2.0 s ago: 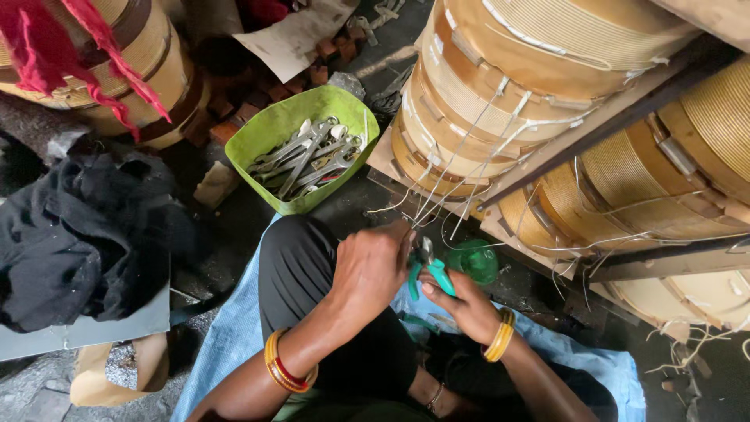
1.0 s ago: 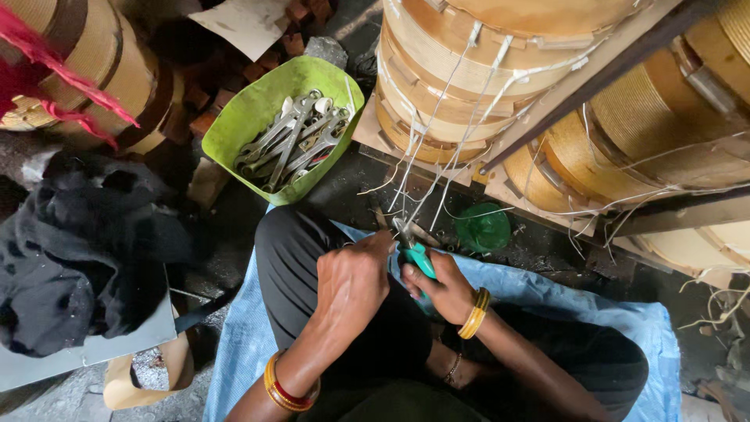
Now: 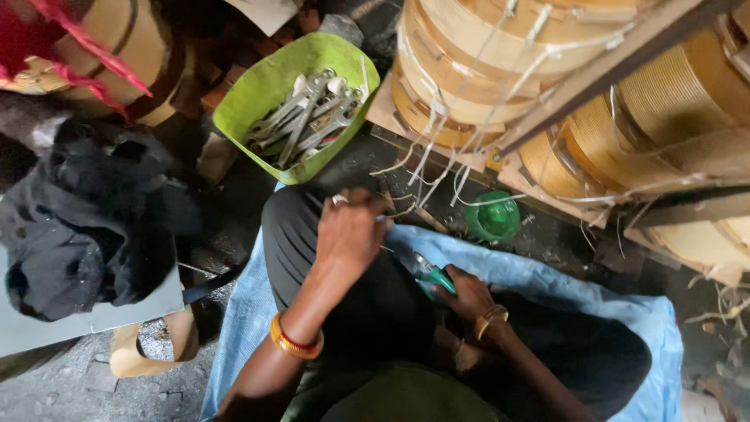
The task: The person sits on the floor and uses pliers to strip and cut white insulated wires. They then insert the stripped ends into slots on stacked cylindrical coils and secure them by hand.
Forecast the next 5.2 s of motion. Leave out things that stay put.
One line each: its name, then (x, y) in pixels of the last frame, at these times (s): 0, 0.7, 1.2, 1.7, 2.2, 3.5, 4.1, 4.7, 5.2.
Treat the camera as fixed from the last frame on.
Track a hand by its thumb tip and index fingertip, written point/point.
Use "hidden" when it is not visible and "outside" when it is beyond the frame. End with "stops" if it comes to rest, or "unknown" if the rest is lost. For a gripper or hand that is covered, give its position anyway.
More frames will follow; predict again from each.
green-handled pliers: (431, 273) (425, 288) stops
thin white coil lead wire: (434, 185) (434, 185) (424, 166) (411, 169) (427, 175) (422, 187) (419, 188) (422, 184) (424, 175)
left hand: (382, 222)/(383, 208) (418, 174)/(426, 160) (391, 164)/(403, 159) (376, 159)/(385, 161) (387, 170)/(391, 174) (379, 195)/(385, 206) (380, 206)/(385, 221) (397, 148)/(407, 156) (399, 215)/(397, 233)
right hand: (428, 283)/(441, 271) (492, 283)/(483, 276) (460, 229)/(458, 207) (432, 167)/(433, 158) (419, 189)/(422, 168) (415, 213)/(412, 201) (408, 224)/(409, 215) (438, 281)/(434, 270) (493, 269)/(493, 263)

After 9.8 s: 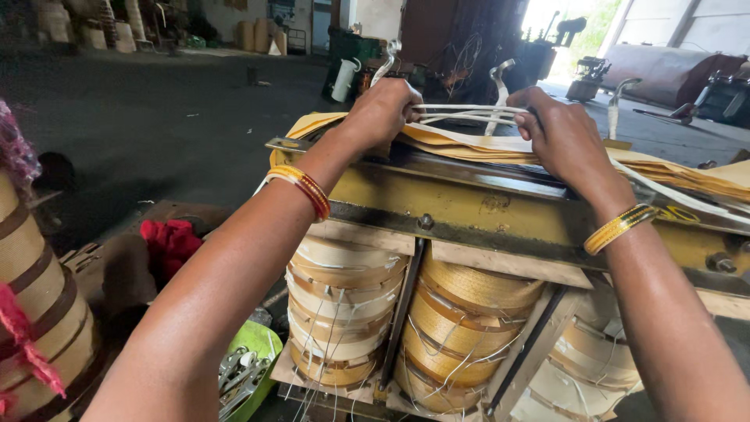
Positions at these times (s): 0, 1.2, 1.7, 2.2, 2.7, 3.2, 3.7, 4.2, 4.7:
bunch of white insulating sleeves: (486, 114) (493, 391) stops
right hand: (520, 115)/(517, 103) outside outside outside outside outside outside outside outside

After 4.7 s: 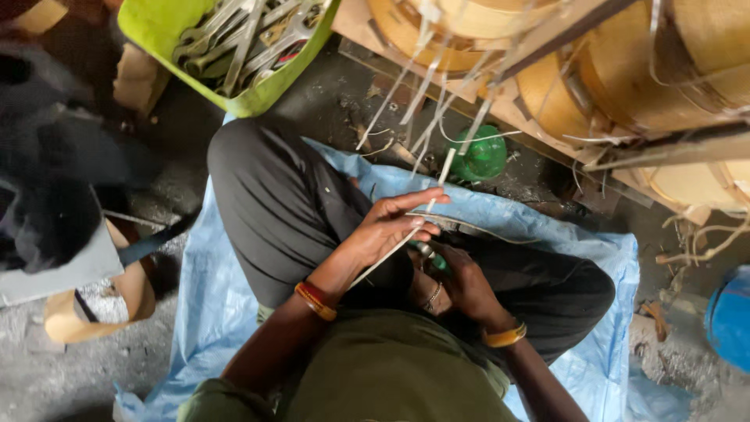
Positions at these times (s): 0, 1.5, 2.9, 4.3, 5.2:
green-handled pliers: (431, 257) (406, 269) (433, 218) stops
long white insulating sleeve: (404, 240) (387, 243) (385, 270) (370, 304) (370, 304)
short white sleeve piece: hidden hidden (451, 210) (367, 183) (394, 124)
thin white coil lead wire: (424, 134) (424, 134) (424, 134) (394, 123) (413, 91)
left hand: (420, 220)/(438, 191) (420, 209)/(435, 177) (410, 235)/(437, 222) (406, 72)/(410, 84) (409, 74)/(410, 78)
right hand: (431, 270)/(425, 247) (388, 284)/(384, 253) (454, 203)/(445, 195) (369, 179)/(365, 157) (403, 102)/(396, 93)

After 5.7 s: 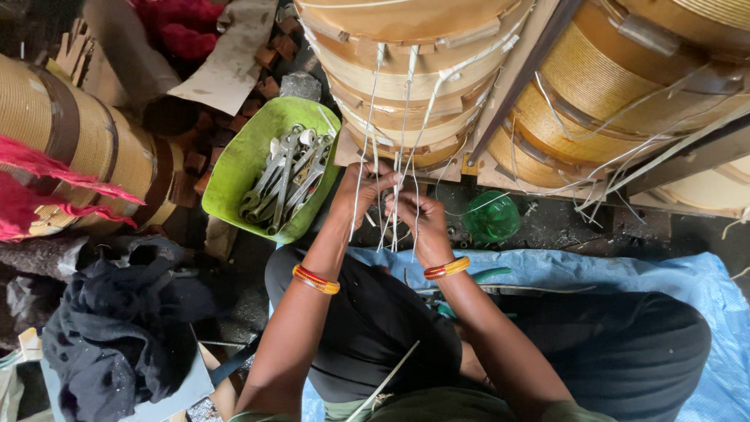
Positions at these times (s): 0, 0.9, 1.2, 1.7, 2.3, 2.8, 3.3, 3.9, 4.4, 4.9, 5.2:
short white sleeve piece: (395, 209) (394, 201) (395, 194) (390, 202) (386, 202) (384, 211) (401, 245) (410, 289) (417, 274) (415, 202) (415, 204)
thin white coil lead wire: (402, 178) (402, 174) (403, 170) (399, 178) (397, 176) (395, 185) (407, 210) (412, 226) (417, 217) (413, 227) (411, 237)
left hand: (401, 174)/(397, 178) (401, 167)/(397, 171) (393, 174)/(403, 173) (398, 164)/(389, 167) (390, 173)/(392, 173) (373, 165)/(392, 171) (384, 189)/(400, 182) (409, 174)/(419, 178) (412, 173)/(421, 178) (412, 171)/(422, 169) (418, 165)/(417, 170)
right hand: (393, 201)/(388, 197) (394, 198)/(385, 196) (399, 187)/(387, 190) (390, 208)/(383, 203) (391, 213)/(384, 210) (394, 214)/(381, 208) (412, 229)/(409, 222) (412, 274)/(406, 262) (420, 254)/(414, 243) (420, 179)/(429, 172) (411, 210)/(413, 209)

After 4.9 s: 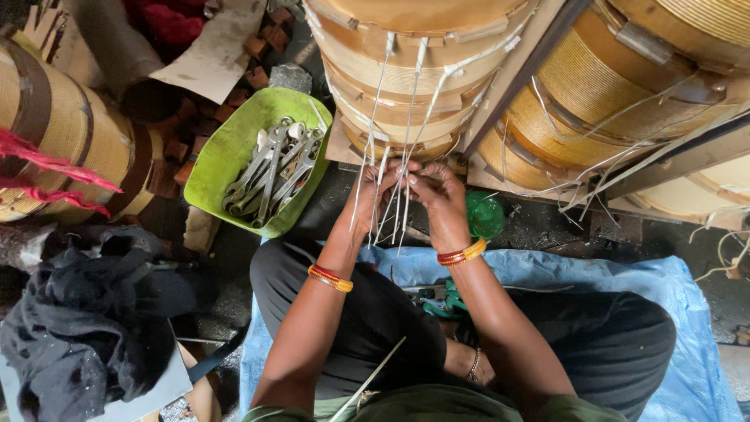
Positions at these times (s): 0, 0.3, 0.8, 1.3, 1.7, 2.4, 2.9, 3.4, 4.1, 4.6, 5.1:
short white sleeve piece: (407, 199) (407, 201) (412, 193) (410, 194) (405, 175) (409, 166) (408, 168) (407, 167) (400, 164) (401, 163) (407, 164)
thin white coil lead wire: (404, 223) (402, 233) (411, 228) (407, 230) (404, 220) (406, 209) (404, 200) (384, 192) (422, 188) (382, 187) (379, 204)
left hand: (405, 168)/(415, 166) (411, 162)/(410, 167) (407, 159)/(415, 165) (404, 158)/(413, 174) (369, 160)/(376, 157) (415, 175)/(410, 175) (411, 170)/(406, 166) (381, 179)/(396, 172) (374, 174)/(390, 163) (383, 173)/(394, 167) (386, 166)/(400, 163)
right hand: (412, 177)/(421, 170) (403, 207)/(405, 205) (416, 190)/(406, 192) (411, 196)/(406, 199) (408, 186)/(400, 181) (408, 189)/(405, 185) (406, 180)/(401, 173) (403, 181)/(400, 175) (399, 181)/(390, 178) (400, 173)/(389, 179) (401, 187)/(409, 177)

